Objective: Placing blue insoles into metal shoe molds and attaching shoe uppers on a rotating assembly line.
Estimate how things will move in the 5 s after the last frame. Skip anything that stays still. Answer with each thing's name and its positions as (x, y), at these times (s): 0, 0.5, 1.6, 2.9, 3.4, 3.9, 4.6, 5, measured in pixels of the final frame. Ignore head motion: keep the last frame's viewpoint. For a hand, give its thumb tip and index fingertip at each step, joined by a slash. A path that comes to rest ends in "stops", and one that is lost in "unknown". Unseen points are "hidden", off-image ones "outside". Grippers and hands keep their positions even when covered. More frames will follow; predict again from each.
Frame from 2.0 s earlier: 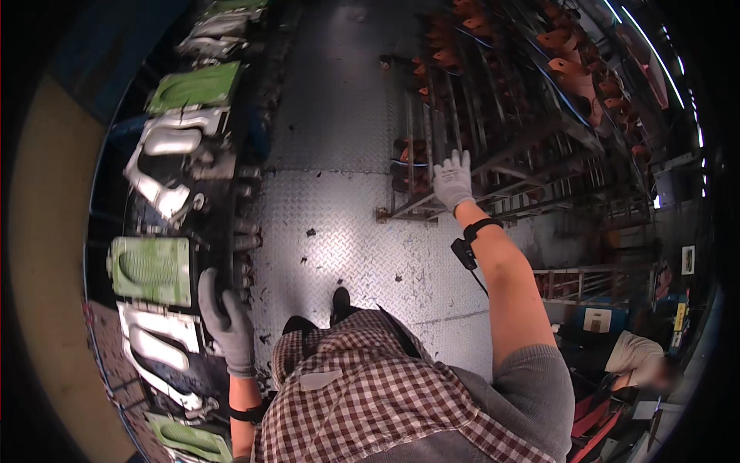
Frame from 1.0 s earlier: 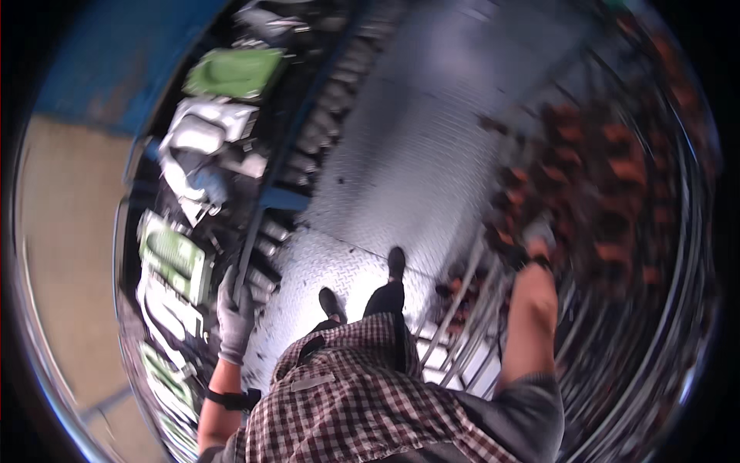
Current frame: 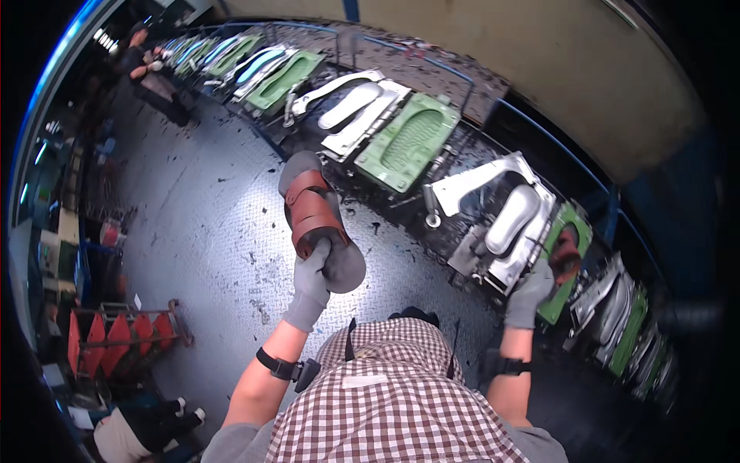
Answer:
brown sandal upper with blue insole: (318, 220) (391, 113) (344, 107) (355, 109) (358, 113) (348, 96) stops
brown sandal upper with blue insole: (564, 255) hidden (537, 225) (537, 225) (537, 225) (537, 225) (554, 235) (572, 228)
left hand: (327, 240)/(327, 230) (332, 147)/(319, 130) (321, 126)/(330, 142) (333, 143)/(333, 133) (336, 134)/(337, 139) (353, 129)/(349, 118) (496, 204)/(483, 179) (529, 263)/(526, 239)
right hand: (535, 252)/(528, 246) (398, 142)/(399, 144) (310, 132)/(320, 125) (422, 150)/(429, 150) (471, 196)/(484, 196) (520, 248)/(537, 258) (530, 280)/(540, 292) (534, 280)/(550, 279)

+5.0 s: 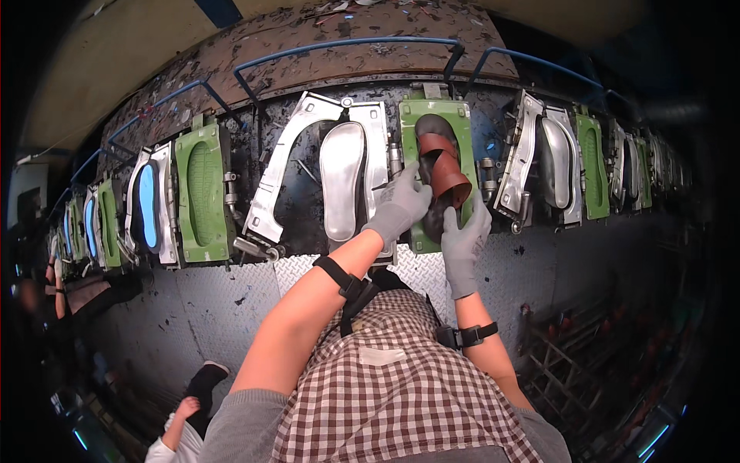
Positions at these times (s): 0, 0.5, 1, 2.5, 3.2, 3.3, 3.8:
brown sandal upper with blue insole: (443, 174) (383, 154) (304, 153) (349, 183) hidden hidden hidden
left hand: (433, 193)/(412, 162) (380, 191)/(358, 164) (343, 210)/(343, 202) (357, 213)/(332, 196) (556, 251)/(555, 247) (605, 248)/(604, 249) (672, 287)/(672, 282)
right hand: (451, 208)/(470, 193) (443, 194)/(451, 183) (339, 194)/(334, 183) (430, 232)/(427, 224) (625, 323)/(624, 320) (639, 328)/(638, 327) (679, 311)/(674, 320)

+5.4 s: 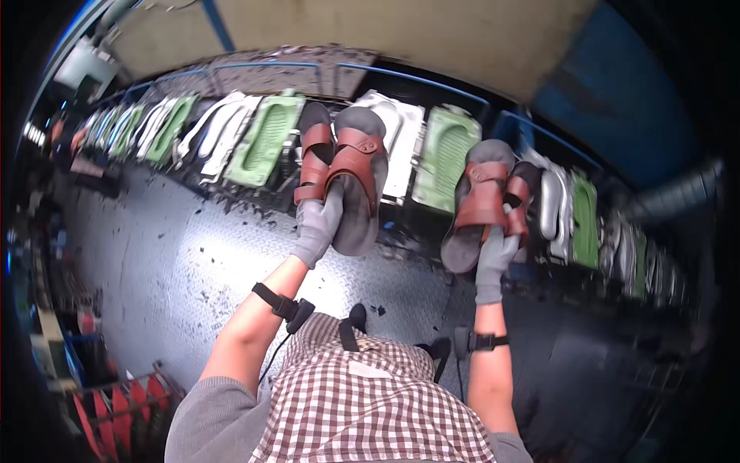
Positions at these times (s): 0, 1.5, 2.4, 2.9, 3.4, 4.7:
brown sandal upper with blue insole: (356, 179) (126, 138) (158, 96) (137, 132) (142, 130) (147, 124)
brown sandal upper with blue insole: (313, 160) (256, 128) (256, 128) (256, 128) (256, 128) (273, 134)
brown sandal upper with blue insole: (519, 206) hidden hidden hidden hidden (350, 109)
brown sandal upper with blue insole: (479, 203) hidden hidden hidden hidden (443, 153)
left hand: (337, 185)/(329, 172) (113, 179)/(122, 177) (154, 121)/(162, 126) (136, 131)/(147, 136) (153, 124)/(162, 115) (164, 127)/(172, 118)
right hand: (497, 222)/(510, 209) (139, 144)/(146, 136) (161, 114)/(168, 104) (132, 153)/(139, 142) (153, 126)/(159, 124) (271, 155)/(287, 161)

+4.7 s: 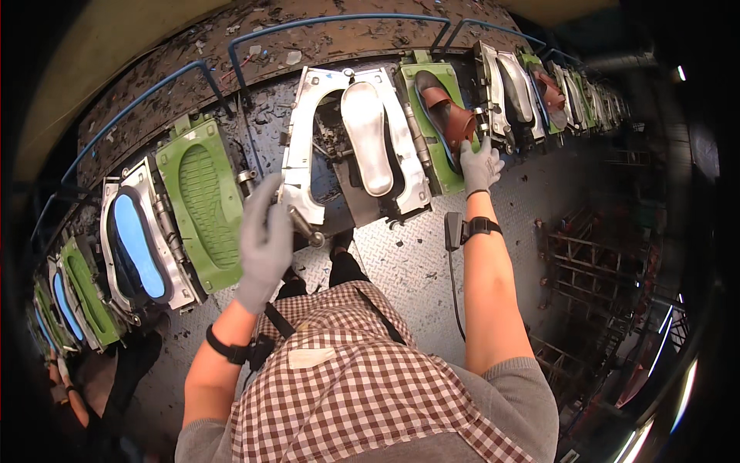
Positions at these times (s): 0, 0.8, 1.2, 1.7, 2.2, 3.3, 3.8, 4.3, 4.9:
brown sandal upper with blue insole: (446, 116) (350, 115) (352, 164) (369, 169) (361, 144) (411, 130) stops
brown sandal upper with blue insole: (543, 90) (543, 90) (543, 90) (543, 90) (543, 90) (544, 74) (533, 114) (529, 108) (536, 96)
left hand: (281, 209)/(276, 179) (362, 169)/(342, 154) (377, 225)/(372, 214) (362, 147)/(333, 133) (367, 161)/(341, 154) (497, 98)/(495, 102) (507, 100)/(495, 101) (517, 89)/(499, 76) (552, 111)/(540, 89)
right hand: (469, 143)/(485, 143) (357, 159)/(351, 153) (369, 224)/(360, 211) (379, 168)/(382, 145) (425, 134)/(421, 119) (524, 95)/(519, 90) (526, 122)/(523, 106) (518, 118)/(515, 108) (567, 115)/(568, 104)

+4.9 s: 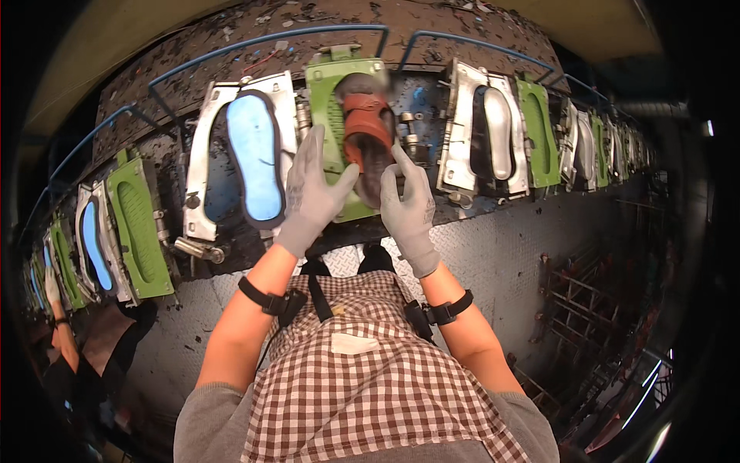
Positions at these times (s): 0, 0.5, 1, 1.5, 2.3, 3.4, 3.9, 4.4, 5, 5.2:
brown sandal upper with blue insole: (369, 137) (519, 129) (556, 117) (499, 120) (502, 143) (519, 156) (519, 156) hidden hidden hidden
left hand: (350, 168)/(318, 128) (507, 143)/(484, 118) (484, 134)/(474, 131) (492, 189)/(476, 189) (491, 124)/(468, 107) (487, 228)/(472, 218) (530, 217)/(521, 214) (609, 200)/(604, 196) (636, 210)/(634, 206) (639, 215)/(637, 210)
right hand: (386, 175)/(396, 148) (539, 167)/(534, 165) (560, 138)/(560, 128) (499, 169)/(498, 159) (494, 147)/(495, 133) (564, 207)/(556, 193) (610, 255)/(607, 251) (646, 257)/(644, 258) (663, 257)/(662, 258) (668, 257)/(669, 258)

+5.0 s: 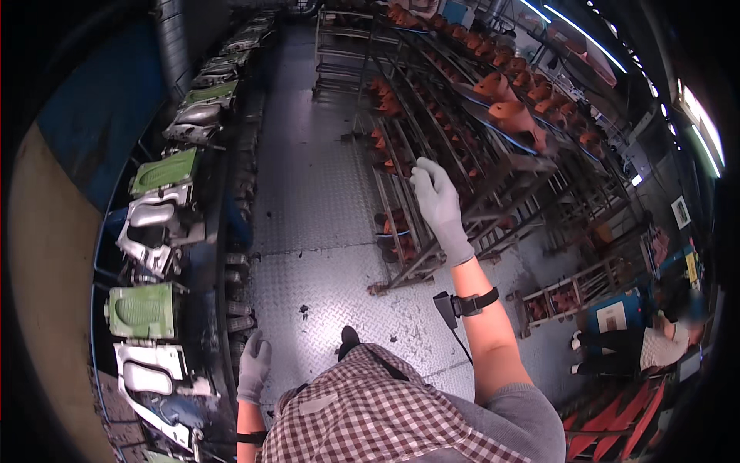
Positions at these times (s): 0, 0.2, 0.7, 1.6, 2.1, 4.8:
pair of brown sandal uppers: (509, 110) (509, 110) (498, 100) (273, 139) (187, 196) (440, 437)
left hand: (268, 344)/(259, 332) (279, 285)/(272, 277) (326, 180)/(327, 175) (290, 183)/(270, 179) (199, 229)/(199, 224) (458, 412)/(457, 418)
right hand: (420, 172)/(423, 161) (423, 127)/(427, 115) (496, 93)/(501, 102) (298, 123)/(289, 115) (203, 188)/(199, 180) (302, 431)/(289, 445)

